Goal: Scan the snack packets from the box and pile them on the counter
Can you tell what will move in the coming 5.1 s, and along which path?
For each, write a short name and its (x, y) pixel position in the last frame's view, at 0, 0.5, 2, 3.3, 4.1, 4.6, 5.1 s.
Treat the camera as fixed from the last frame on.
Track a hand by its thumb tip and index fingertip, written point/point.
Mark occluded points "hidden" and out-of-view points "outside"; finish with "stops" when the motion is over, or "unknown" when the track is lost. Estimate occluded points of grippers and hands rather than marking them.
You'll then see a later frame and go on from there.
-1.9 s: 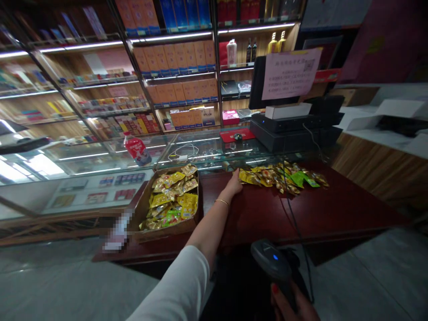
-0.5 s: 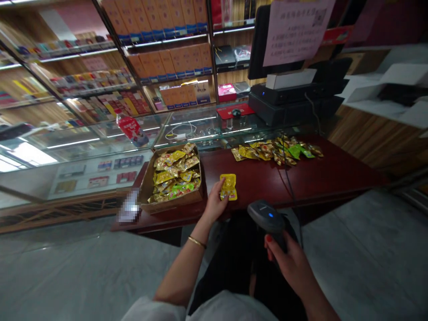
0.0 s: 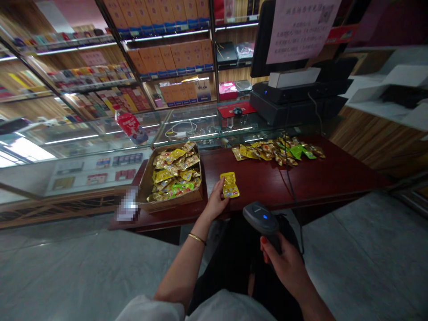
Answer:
yellow snack packet: (229, 185) (230, 184) (234, 154) stops
yellow snack packet: hidden hidden hidden (193, 168) (221, 189) stops
left hand: (228, 198)/(225, 176) (228, 198)/(223, 175) (178, 177)/(188, 168) (187, 181)/(195, 167) (223, 196)/(228, 188) (225, 200)/(225, 182) (225, 200)/(227, 183)

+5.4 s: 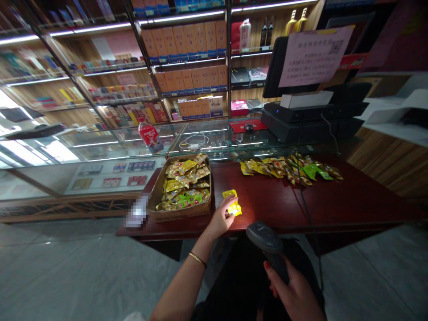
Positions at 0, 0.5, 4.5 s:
yellow snack packet: (232, 202) (235, 203) (270, 171)
left hand: (234, 215)/(238, 199) (233, 218)/(242, 202) (197, 194)/(202, 191)
right hand: (266, 262)/(263, 258) (262, 254)/(260, 250) unknown

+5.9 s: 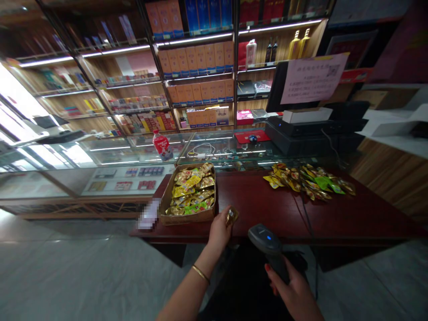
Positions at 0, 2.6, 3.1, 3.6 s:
gold-brown snack packet: (231, 216) (266, 184) stops
gold-brown snack packet: hidden (205, 199) (205, 198) (211, 191)
left hand: (228, 226)/(230, 206) (206, 199)/(208, 195) (205, 199)/(208, 192) (208, 197)/(203, 184)

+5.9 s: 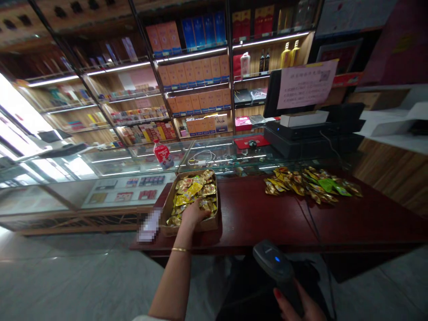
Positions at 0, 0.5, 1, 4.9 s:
gold-brown snack packet: (208, 205) (209, 203) (235, 211) (270, 183)
green snack packet: hidden hidden (201, 213) (231, 206)
left hand: (210, 212)/(203, 201) (208, 210)/(209, 196) (233, 218)/(232, 200) (224, 203)/(221, 203)

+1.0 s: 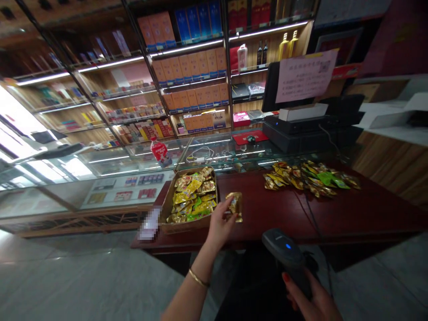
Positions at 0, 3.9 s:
gold-brown snack packet: (234, 207) (269, 178)
green snack packet: (200, 210) (230, 202)
left hand: (232, 214)/(231, 196) (223, 199)/(220, 199)

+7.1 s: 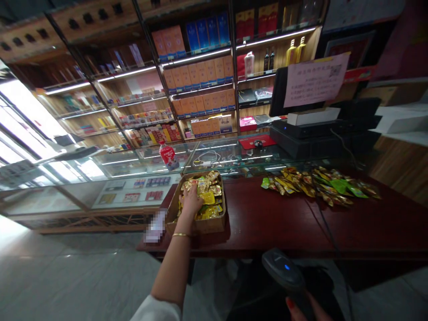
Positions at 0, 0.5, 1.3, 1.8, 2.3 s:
yellow snack packet: (207, 198) (210, 200) (254, 218) stops
left hand: (199, 199)/(197, 185) (205, 206)/(203, 197) (254, 227)/(250, 212) (260, 233)/(253, 213) (260, 231)/(254, 213)

